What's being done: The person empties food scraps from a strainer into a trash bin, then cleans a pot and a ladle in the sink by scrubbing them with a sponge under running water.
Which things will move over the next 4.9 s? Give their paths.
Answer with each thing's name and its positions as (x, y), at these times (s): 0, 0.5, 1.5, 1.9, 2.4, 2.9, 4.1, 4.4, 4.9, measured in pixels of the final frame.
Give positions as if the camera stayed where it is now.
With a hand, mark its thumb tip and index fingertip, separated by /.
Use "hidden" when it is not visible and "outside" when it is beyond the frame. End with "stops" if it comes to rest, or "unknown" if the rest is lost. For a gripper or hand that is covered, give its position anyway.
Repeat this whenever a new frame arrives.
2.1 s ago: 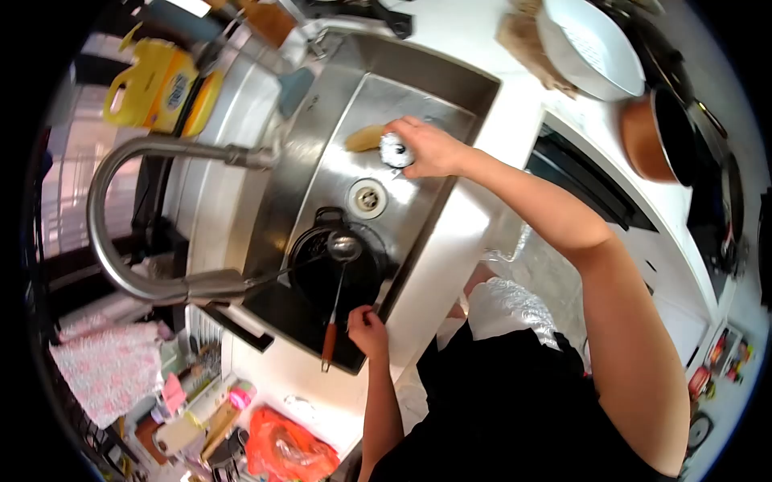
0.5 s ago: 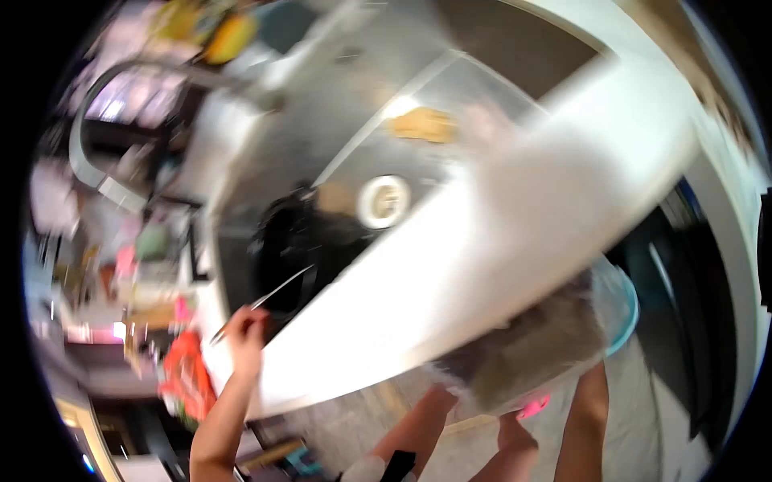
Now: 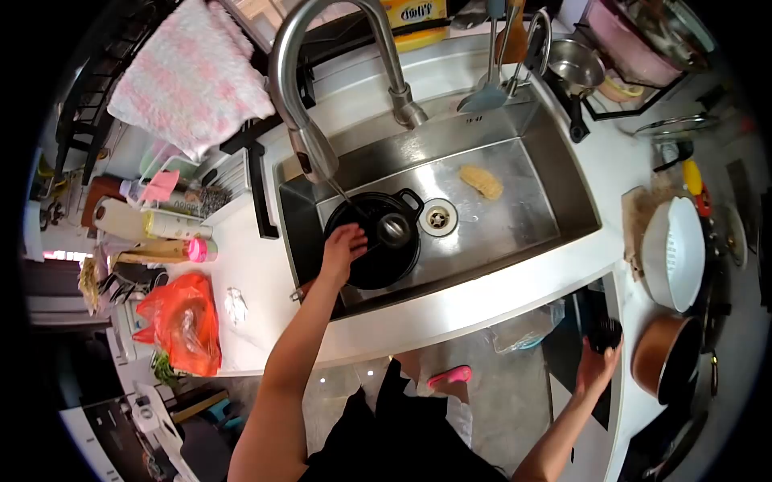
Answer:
small black sink strainer: (604, 334) (473, 208) (441, 199) (462, 204) (432, 213) (438, 215) stops
yellow sponge: (480, 182) (480, 182) (480, 182) (480, 182) (480, 182) (480, 182) (377, 233) (393, 221) (375, 232)
steel pull-out faucet spray head: (314, 151) (314, 156) (455, 151) (455, 156) (438, 139) (416, 111) (339, 158) stops
left hand: (352, 229)/(357, 225) (320, 189)/(316, 165) (444, 168)/(437, 151) (446, 169)/(440, 151) (433, 160)/(422, 137) (400, 132)/(344, 96) (328, 205)/(340, 209) (363, 166)/(372, 171) (363, 161)/(371, 174)
right hand: (606, 348)/(616, 321) (483, 201)/(485, 195) (434, 193)/(449, 196) (454, 203)/(464, 200) (435, 218)/(446, 206) (462, 185)/(462, 174) (353, 217)/(346, 205) (371, 191)/(370, 167) (371, 202)/(377, 183)

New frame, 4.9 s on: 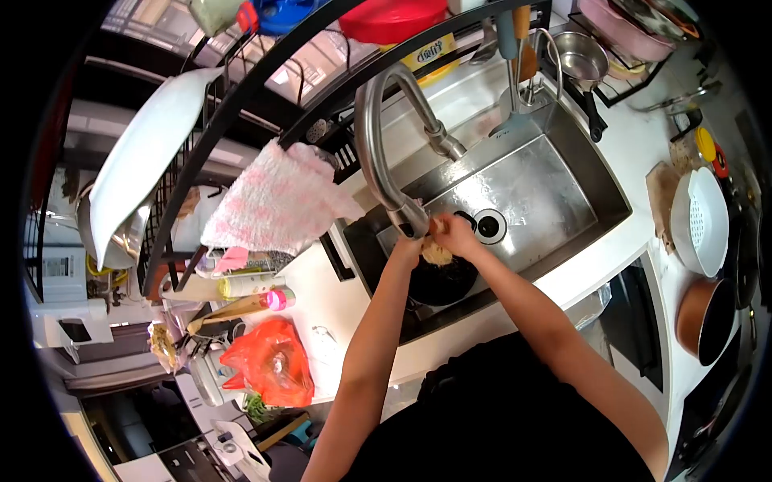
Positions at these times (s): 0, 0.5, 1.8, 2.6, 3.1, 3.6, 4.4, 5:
yellow sponge: (435, 251) (427, 247) (423, 253) (423, 270) (415, 253) (425, 252) (420, 239) (424, 250)
steel ladle with wooden handle: hidden hidden (419, 291) (411, 291) (407, 287) (402, 285) (397, 275) (406, 280)
left hand: (422, 207)/(429, 212) (423, 235)/(424, 233) (426, 315)/(423, 313) (408, 316)/(404, 299) (401, 324)/(398, 301) (388, 334)/(387, 311) (395, 324)/(388, 297) (389, 333)/(389, 309)
right hand: (436, 238)/(436, 219) (434, 240)/(427, 224) (433, 252)/(428, 247) (417, 269)/(411, 264) (419, 245)/(419, 241) (410, 250)/(409, 239) (409, 242)/(416, 225) (404, 240)/(414, 232)

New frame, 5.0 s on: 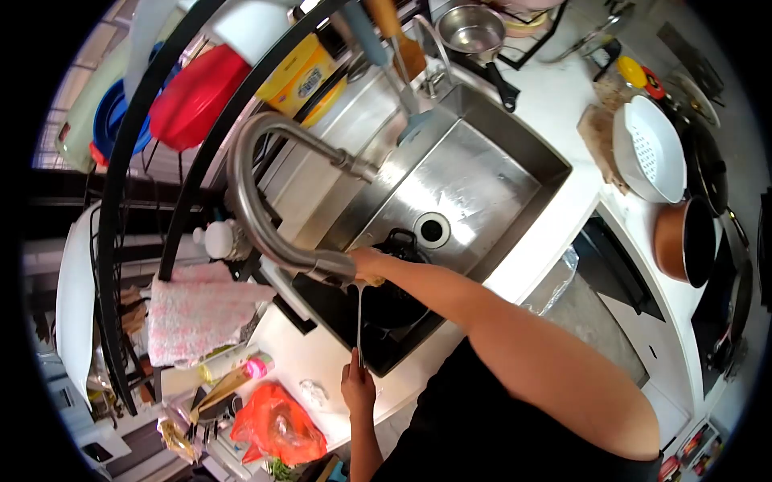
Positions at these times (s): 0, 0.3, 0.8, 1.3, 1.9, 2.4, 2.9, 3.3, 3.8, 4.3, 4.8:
yellow sponge: (373, 278) (372, 264) (373, 254) (375, 275) (361, 279) (370, 300) (435, 243) (468, 241) (459, 248) (459, 248) (456, 255)
steel ladle with wooden handle: (359, 319) (357, 311) (369, 308) (363, 325) (364, 332) (353, 307) (386, 231) (392, 244) (398, 262) (363, 331) (377, 334)
left hand: (364, 372)/(354, 350) (365, 359)/(353, 335) (383, 339)/(368, 317) (362, 346)/(372, 339) (360, 350)/(372, 344) (355, 320)/(363, 313) (380, 256)/(379, 231) (389, 253)/(392, 243) (379, 284)/(384, 266) (348, 383)/(360, 353) (370, 359)/(380, 349)
right hand: (347, 278)/(356, 265) (362, 245)/(363, 250) (370, 235)/(367, 237) (382, 291)/(367, 281) (373, 279)/(365, 276) (370, 293)/(346, 285) (439, 246)/(425, 227) (466, 239)/(459, 224) (428, 216)/(433, 192) (372, 264)/(385, 253) (438, 236)/(436, 229)

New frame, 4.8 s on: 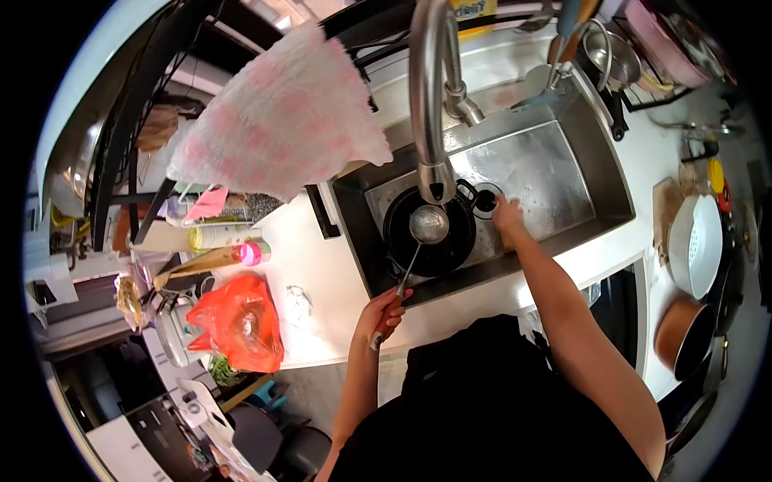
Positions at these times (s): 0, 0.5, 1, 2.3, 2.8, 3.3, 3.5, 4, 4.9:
yellow sponge: (505, 234) (463, 232) (421, 230) (385, 265) (426, 223) (446, 233) (431, 240) (391, 259) (398, 241)
steel ladle with wooden handle: (409, 270) (419, 268) (418, 273) (413, 270) (405, 268) (387, 276) (380, 281) (366, 274) (365, 277)
left hand: (390, 293)/(403, 287) (407, 289)/(412, 286) (412, 286)/(416, 287) (406, 288)/(403, 280) (388, 307)/(385, 288) (372, 316)/(368, 296) (369, 321)/(361, 302) (361, 313)/(349, 297) (357, 313)/(344, 297)
right hand: (497, 209)/(497, 201) (488, 230)/(490, 223) (437, 234)/(429, 228) (409, 265)/(391, 264) (411, 213)/(406, 213) (433, 222)/(440, 216) (434, 260)/(439, 259) (390, 244)/(384, 238) (401, 230)/(400, 233)

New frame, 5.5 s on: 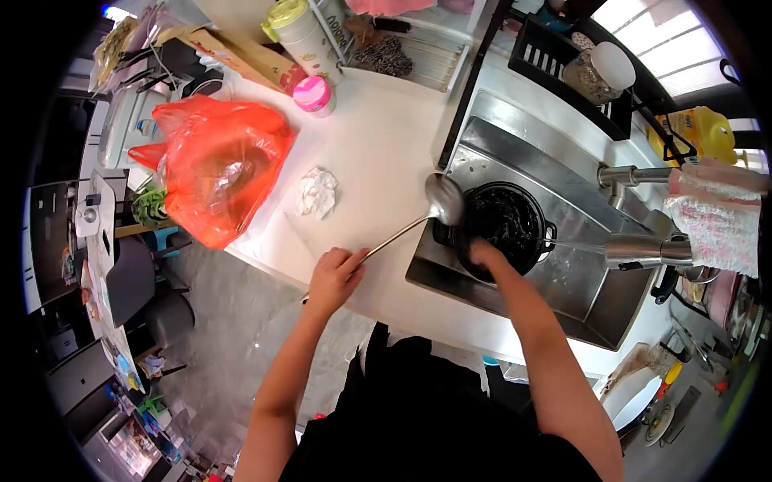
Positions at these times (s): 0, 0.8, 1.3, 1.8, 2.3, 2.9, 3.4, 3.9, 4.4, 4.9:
steel ladle with wooden handle: (388, 241) (376, 263) (429, 321) stops
black two-handled pot: (498, 231) (498, 231) (498, 231) (497, 232) (515, 239) (512, 238) (528, 250) (545, 256) (544, 266) (568, 252)
left hand: (363, 268)/(367, 252) (335, 280)/(334, 267) (404, 254)/(407, 232) (475, 219)/(454, 205) (492, 222)/(469, 216) (490, 223)/(467, 215) (492, 238)/(470, 241) (509, 244)/(506, 257) (548, 224)/(545, 230) (604, 270)/(609, 260)
right hand: (473, 253)/(472, 251) (467, 244)/(466, 242) (488, 250)/(487, 246) (496, 220)/(497, 214) (489, 220)/(486, 216) (521, 259)/(521, 256) (492, 288)/(497, 265) (514, 294)/(518, 270) (540, 266)/(544, 253) (583, 268)/(577, 260)

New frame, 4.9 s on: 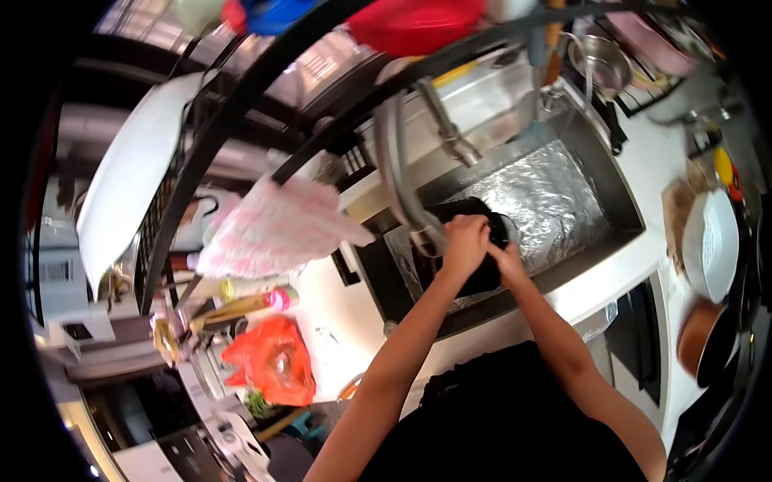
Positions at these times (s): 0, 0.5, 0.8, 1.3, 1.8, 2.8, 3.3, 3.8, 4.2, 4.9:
yellow sponge: hidden (416, 249) (436, 237) (468, 217) (479, 203) (484, 219) (487, 226) (494, 232) (489, 229) (463, 223)
black two-handled pot: (461, 247) (499, 233) (485, 245) (471, 266) (472, 250) (456, 263) (464, 250) (463, 247) (460, 251) (465, 245)
left hand: (488, 231)/(485, 219) (474, 250)/(455, 233) (469, 242)/(461, 208) (462, 253)/(462, 227) (459, 245)/(460, 227) (450, 219)/(443, 229) (472, 233)/(455, 233) (456, 250)/(435, 241) (457, 259)/(446, 247) (473, 239)/(451, 220)
right hand: (484, 242)/(482, 238) (514, 234)/(514, 229) (488, 251)/(492, 246) (474, 253)/(472, 225) (478, 230)/(471, 216) (475, 241)/(471, 226) (486, 242)/(490, 222) (496, 224)/(499, 208) (491, 221)/(489, 209) (474, 239)/(470, 227)

